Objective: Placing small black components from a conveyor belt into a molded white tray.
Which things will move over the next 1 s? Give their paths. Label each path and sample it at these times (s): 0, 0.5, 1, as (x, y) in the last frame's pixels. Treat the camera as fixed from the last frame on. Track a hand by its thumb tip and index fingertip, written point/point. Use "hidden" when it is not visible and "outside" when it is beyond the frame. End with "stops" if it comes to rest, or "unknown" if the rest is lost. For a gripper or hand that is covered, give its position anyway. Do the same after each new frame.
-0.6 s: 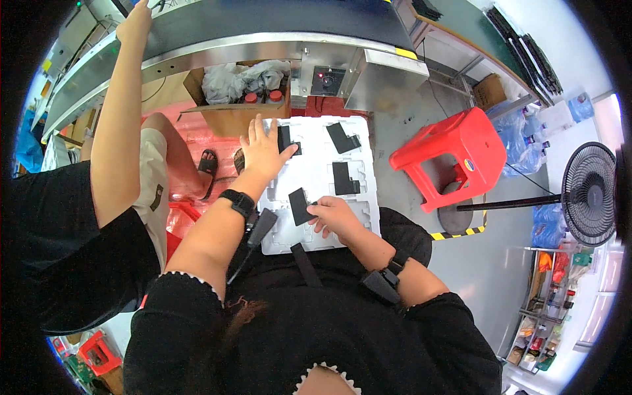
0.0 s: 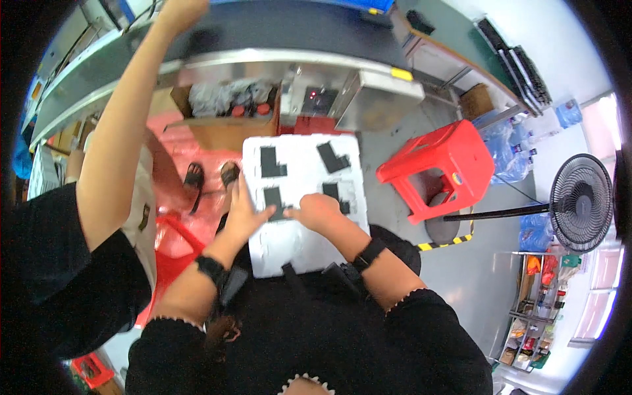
molded white tray: (305, 204) (300, 209) (288, 207)
left hand: (270, 207)/(239, 172) (261, 230)/(240, 198) (249, 215)/(236, 189)
right hand: (290, 206)/(306, 207) (396, 38)/(383, 48) (398, 185)/(386, 187)

